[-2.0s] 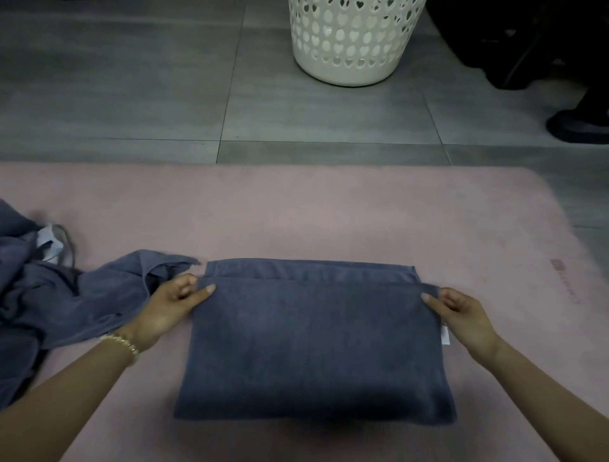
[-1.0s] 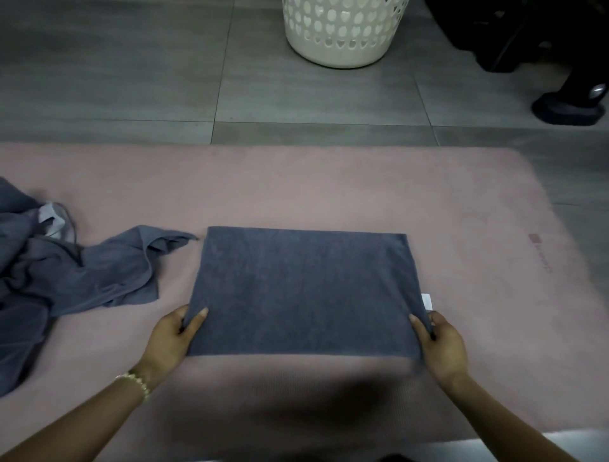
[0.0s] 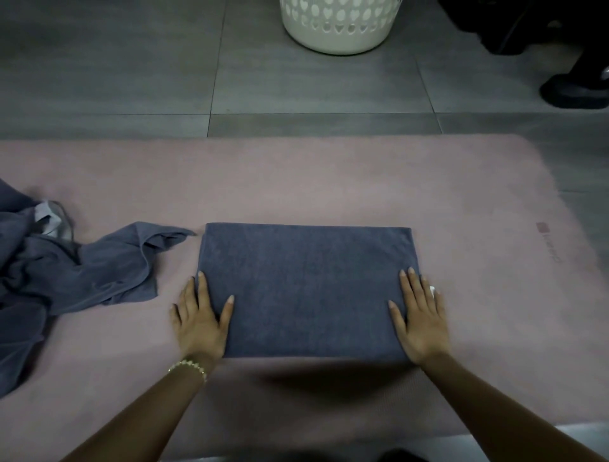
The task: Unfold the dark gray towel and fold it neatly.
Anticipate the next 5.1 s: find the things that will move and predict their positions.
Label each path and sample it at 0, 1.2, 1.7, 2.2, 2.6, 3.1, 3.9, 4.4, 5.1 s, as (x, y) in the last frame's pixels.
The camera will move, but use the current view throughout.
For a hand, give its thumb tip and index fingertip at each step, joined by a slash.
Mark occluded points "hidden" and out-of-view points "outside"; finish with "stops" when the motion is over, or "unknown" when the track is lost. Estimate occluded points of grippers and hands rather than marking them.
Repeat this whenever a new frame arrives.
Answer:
dark gray towel: (310, 291) (367, 292) (376, 297) (377, 300) (327, 252) (293, 293) (294, 293) (292, 283) (286, 291)
left hand: (229, 295)/(196, 270) (355, 289)/(349, 259) (378, 253)/(355, 224) (374, 258)/(379, 257) (325, 230)/(328, 196) (221, 305)/(208, 273) (272, 352)/(275, 301) (272, 312)/(270, 304) (232, 277)/(235, 290)
right hand: (391, 302)/(405, 272) (398, 260)/(399, 272) (409, 265)/(413, 282) (415, 275)/(420, 282) (356, 271)/(336, 281) (354, 291)/(362, 284) (330, 348)/(331, 295) (337, 316)/(339, 317) (336, 275)/(345, 280)

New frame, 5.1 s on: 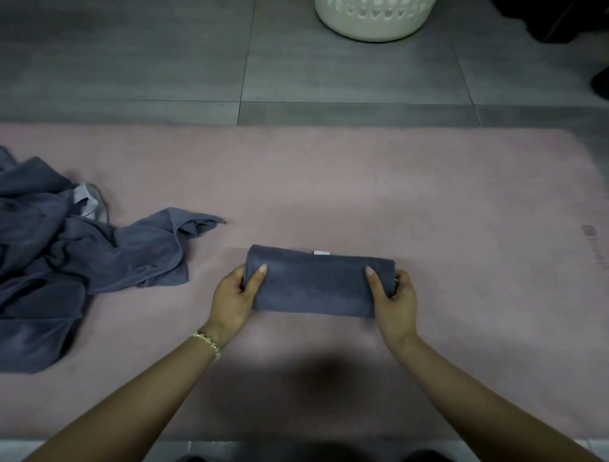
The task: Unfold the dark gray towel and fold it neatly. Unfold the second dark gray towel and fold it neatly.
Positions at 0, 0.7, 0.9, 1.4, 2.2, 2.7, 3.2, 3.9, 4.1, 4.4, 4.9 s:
dark gray towel: (320, 283) (319, 290) (319, 288) (314, 291) (372, 249) (488, 212) (494, 163) stops
dark gray towel: (131, 254) (131, 254) (131, 254) (131, 254) (131, 254) (131, 254) (131, 254) (131, 254) (131, 254) (138, 262) (146, 260)
left hand: (263, 266)/(267, 280) (303, 286)/(303, 259) (300, 279)/(297, 257) (258, 270)/(255, 303) (387, 204)/(388, 206) (411, 194)/(400, 172) (410, 193)/(401, 169) (386, 209)/(372, 189) (255, 219)/(254, 194) (148, 239)/(138, 229) (166, 203)/(160, 226)
right hand: (368, 269)/(377, 275) (326, 268)/(327, 252) (308, 279)/(313, 258) (313, 275)/(326, 265) (391, 219)/(371, 227) (509, 187)/(492, 188) (492, 149)/(490, 157) (434, 200)/(444, 196) (331, 209)/(343, 194) (196, 233)/(208, 221) (186, 188)/(202, 217)

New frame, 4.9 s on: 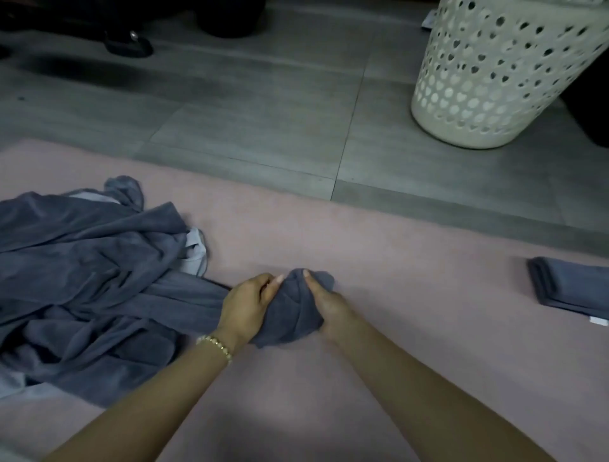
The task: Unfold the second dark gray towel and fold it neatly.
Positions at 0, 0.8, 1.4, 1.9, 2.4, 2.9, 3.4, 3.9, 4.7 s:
dark gray towel: (224, 310) outside outside hidden hidden outside (540, 380) (551, 390) (608, 456)

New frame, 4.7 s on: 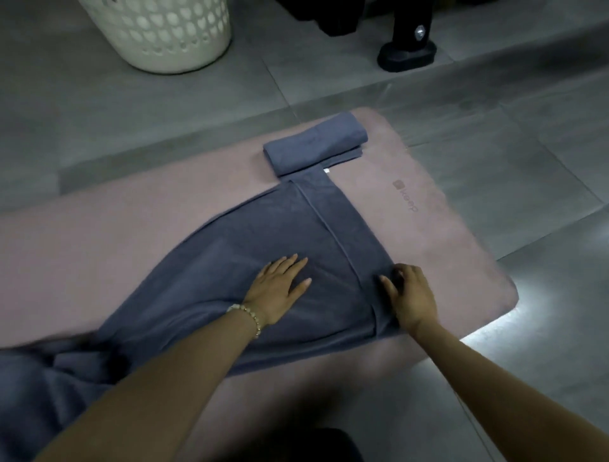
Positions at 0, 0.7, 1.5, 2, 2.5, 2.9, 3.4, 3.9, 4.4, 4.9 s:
dark gray towel: (252, 281) outside outside outside outside outside outside outside outside outside
dark gray towel: (48, 400) (140, 395) outside outside outside stops
left hand: (308, 278)/(306, 252) outside unknown
right hand: (380, 277)/(390, 272) outside/(41, 395) unknown

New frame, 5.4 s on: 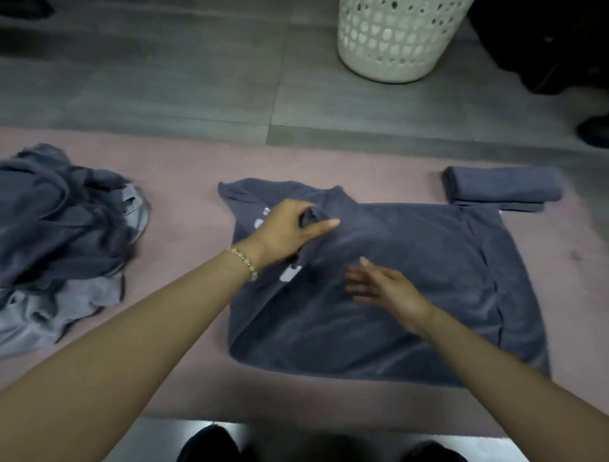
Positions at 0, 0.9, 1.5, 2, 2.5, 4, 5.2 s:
dark gray towel: (390, 281) (485, 284) (467, 297) (525, 300) (394, 254) (289, 256) (316, 238)
left hand: (335, 223)/(320, 229) (431, 295)/(422, 271) (411, 270)/(402, 270) (383, 251)/(382, 242) (292, 236)/(300, 235) (157, 254)/(169, 269) (247, 243)/(245, 251)
right hand: (361, 260)/(346, 272) (489, 305)/(493, 307) (517, 361)/(534, 376) (439, 304)/(448, 292) (324, 264)/(327, 259) (359, 266)/(363, 259) (342, 228)/(339, 233)

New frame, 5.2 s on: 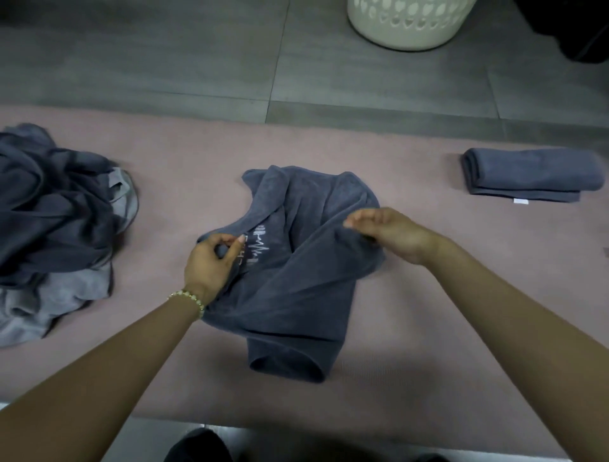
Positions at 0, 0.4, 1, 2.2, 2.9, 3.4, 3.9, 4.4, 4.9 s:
dark gray towel: (300, 267) (298, 267) (293, 254) hidden hidden hidden (341, 263) (326, 283) (326, 287)
left hand: (243, 236)/(240, 244) (260, 209)/(251, 204) (266, 188)/(276, 190) unknown
right hand: (348, 223)/(344, 229) (319, 219)/(329, 209) (276, 183)/(280, 187) unknown

